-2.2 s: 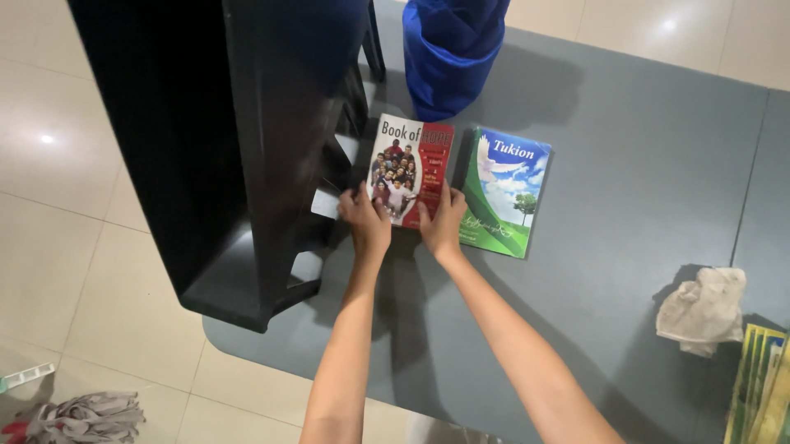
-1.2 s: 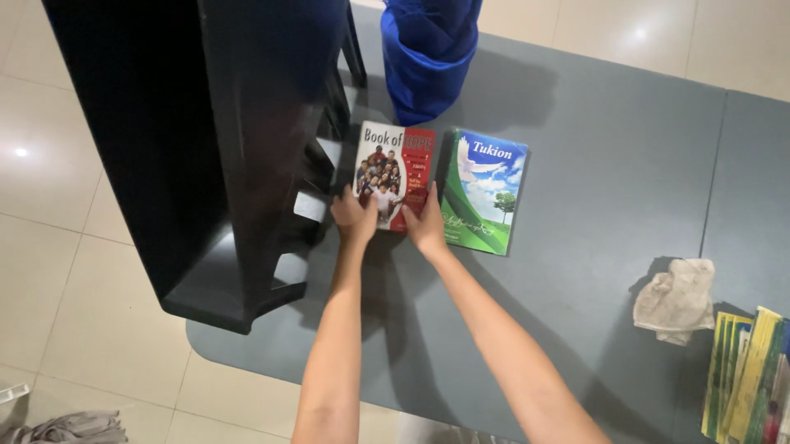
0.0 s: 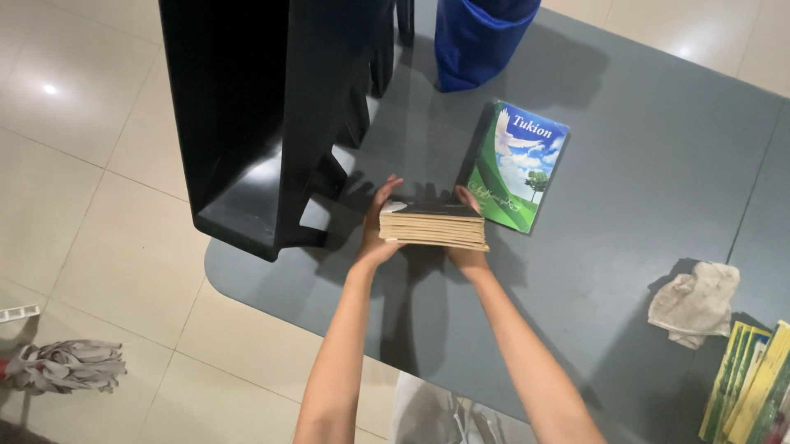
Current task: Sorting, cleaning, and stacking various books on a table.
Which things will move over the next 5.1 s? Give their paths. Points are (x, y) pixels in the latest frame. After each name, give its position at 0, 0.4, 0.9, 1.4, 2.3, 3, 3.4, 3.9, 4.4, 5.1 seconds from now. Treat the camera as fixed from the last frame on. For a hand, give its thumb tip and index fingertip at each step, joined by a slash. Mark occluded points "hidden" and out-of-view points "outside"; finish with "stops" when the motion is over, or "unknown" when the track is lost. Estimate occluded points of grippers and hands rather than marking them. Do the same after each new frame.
stack of red Book of Hope booklets: (432, 226) (432, 217) (435, 167) (427, 141) (454, 145) stops
stack of green Tukion booklets: (518, 166) (518, 166) (518, 166) (518, 166) (550, 180) (603, 188) (589, 197) (554, 165) (543, 165) (510, 168)
left hand: (421, 227)/(399, 181) (420, 215)/(410, 195) (408, 189)/(389, 169) (400, 175)/(382, 151) (531, 179)/(488, 165) (543, 202)/(542, 164) (530, 203)/(526, 178) (512, 172)/(494, 155) (542, 237)/(524, 197) (658, 276)/(651, 226)
right hand: (437, 218)/(460, 188) (451, 225)/(451, 204) (446, 212)/(451, 188) (438, 181)/(444, 173) (559, 205)/(587, 195) (574, 218)/(614, 194) (577, 219)/(601, 201) (559, 193)/(560, 177) (549, 188)/(550, 172) (771, 259)/outside

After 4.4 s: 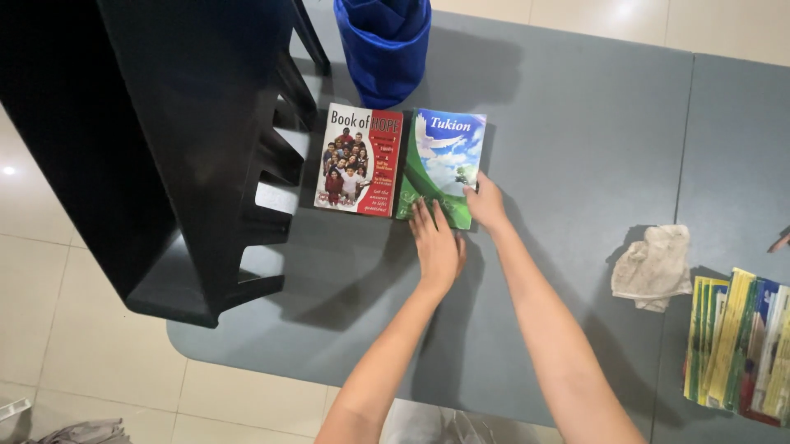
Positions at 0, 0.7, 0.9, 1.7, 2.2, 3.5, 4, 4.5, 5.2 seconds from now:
stack of green Tukion booklets: (442, 168) (415, 176) (415, 176) (415, 176) (415, 176) (415, 176) hidden hidden hidden
few green and blue Tukion booklets: hidden outside outside outside outside (471, 197) (424, 161) (421, 162) (410, 169)
left hand: (460, 237)/(433, 201) (561, 259)/(542, 212) (708, 306)/(699, 253) (779, 340)/(745, 306) outside/(780, 327) (427, 234)/(411, 211) (394, 191)/(383, 170) (396, 194)/(380, 168) (603, 244)/(595, 214)
right hand: (466, 186)/(466, 170) (647, 227)/(685, 200) outside outside outside (490, 233)/(503, 215) (449, 190)/(460, 170) (448, 192)/(458, 172) (718, 275)/(739, 244)

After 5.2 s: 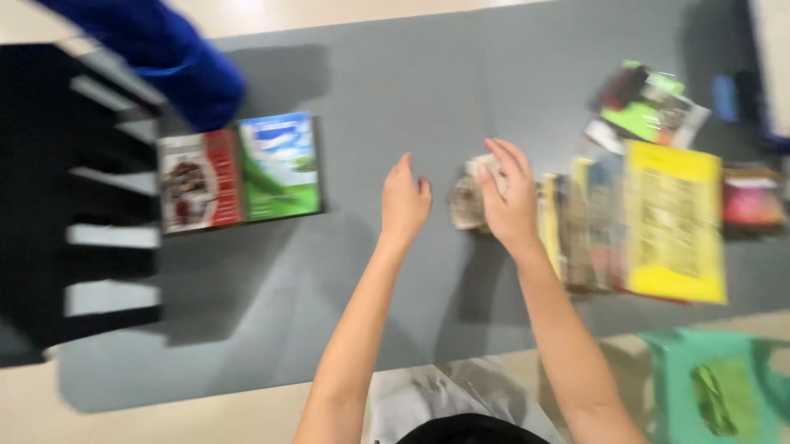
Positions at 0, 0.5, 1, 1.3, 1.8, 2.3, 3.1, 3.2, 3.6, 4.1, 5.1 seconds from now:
yellow bamboo-cover booklet: (674, 222) (633, 218) (563, 214) (564, 213) (465, 197) (359, 241) (211, 289) (214, 288) (194, 292) stops
blue and red Santiago booklet: hidden hidden (639, 226) (639, 226) (639, 226) (639, 226) (639, 226) (639, 226) (639, 226) (639, 226) (578, 219)
left hand: (421, 179)/(407, 155) (629, 223)/(604, 211) (544, 211)/(533, 200) (545, 207)/(537, 194) (432, 221)/(428, 199) (320, 261)/(309, 247) (176, 329)/(164, 309) (180, 328)/(166, 307) (205, 290)/(182, 271) (520, 214)/(515, 191) (554, 209)/(550, 201)
right hand: (484, 171)/(490, 142) (659, 250)/(684, 218) (640, 249)/(662, 212) (633, 243)/(644, 209) (504, 227)/(515, 191) (375, 253)/(384, 227) (240, 315)/(241, 277) (240, 314)/(242, 277) (276, 290)/(277, 260) (617, 224)/(641, 199) (628, 253)/(627, 216)

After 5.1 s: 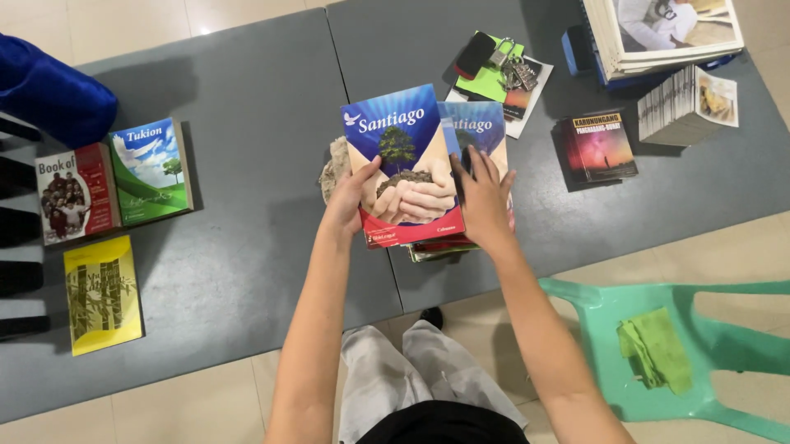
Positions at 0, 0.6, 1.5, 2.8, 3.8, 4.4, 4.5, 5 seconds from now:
blue and red Santiago booklet: (402, 165) (302, 171) (237, 243) (174, 273) stops
light blue tubag booklet: hidden (353, 192) (284, 221) (283, 233) stops
few blue and red Santiago booklets: (479, 160) (479, 160) (479, 160) (479, 160) (403, 178) (397, 177) (384, 178) (333, 192)
left hand: (376, 158)/(382, 154) (282, 179)/(275, 169) (211, 246)/(216, 243) (234, 231)/(205, 213) (373, 170)/(376, 165) (371, 175)/(373, 174) (357, 178)/(361, 174) (327, 203)/(319, 181)
right hand: (462, 191)/(454, 157) (422, 178)/(433, 151) (288, 210)/(290, 191) (256, 221)/(261, 205) (458, 194)/(474, 168) (483, 193)/(497, 170) (488, 189)/(498, 171) (365, 212)/(372, 193)

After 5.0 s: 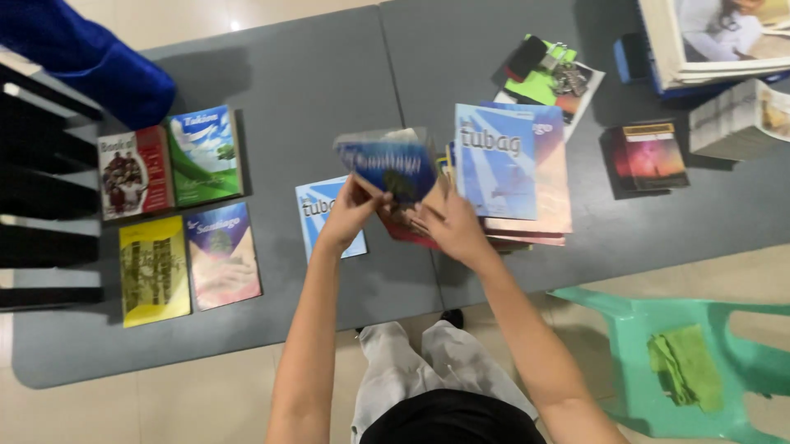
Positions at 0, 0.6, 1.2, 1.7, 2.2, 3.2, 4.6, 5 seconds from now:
few blue and red Santiago booklets: (394, 183) (397, 209) (240, 256) (223, 256) (205, 264) (223, 257) stops
few light blue tubag booklets: (496, 162) (496, 162) (496, 162) (496, 162) (496, 162) (456, 164) (329, 219) (326, 230)
left hand: (382, 194)/(375, 172) (365, 227)/(353, 204) (214, 277)/(199, 262) (205, 272)/(180, 260) (198, 262)/(166, 250) (431, 167)/(420, 161) (309, 229)/(303, 218) (311, 229)/(301, 218)
right hand: (422, 205)/(429, 186) (415, 219)/(424, 213) (262, 266)/(263, 241) (246, 262)/(255, 237) (254, 256)/(259, 233) (508, 188)/(546, 161) (357, 222)/(355, 211) (355, 230)/(352, 212)

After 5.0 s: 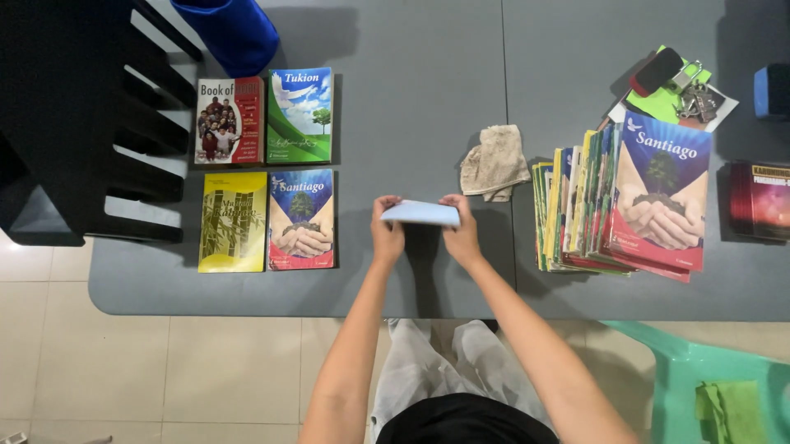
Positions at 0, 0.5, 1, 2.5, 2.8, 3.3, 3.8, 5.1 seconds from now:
few light blue tubag booklets: (421, 213) (414, 208) (408, 204) stops
few blue and red Santiago booklets: (659, 191) (659, 191) (659, 191) (555, 179) (549, 162) (507, 168) (492, 139) (457, 145)
blue and red Santiago booklet: hidden hidden hidden (664, 186) (552, 187) (496, 180) (474, 150) (440, 162)
light blue tubag booklet: hidden hidden hidden outside outside (700, 202) (582, 197) (528, 201)
left hand: (401, 210)/(393, 197) (392, 212)/(382, 200) (551, 186)/(544, 172) (517, 168)/(514, 166) (513, 170)/(509, 160) (465, 166)/(470, 166) (482, 163)/(482, 164) (470, 185)/(453, 173)
right hand: (444, 218)/(445, 199) (438, 215)/(449, 201) (648, 197)/(673, 176) (615, 216)/(634, 190) (515, 234)/(528, 208) (622, 199)/(639, 186) (505, 216)/(508, 200) (470, 227)/(476, 215)

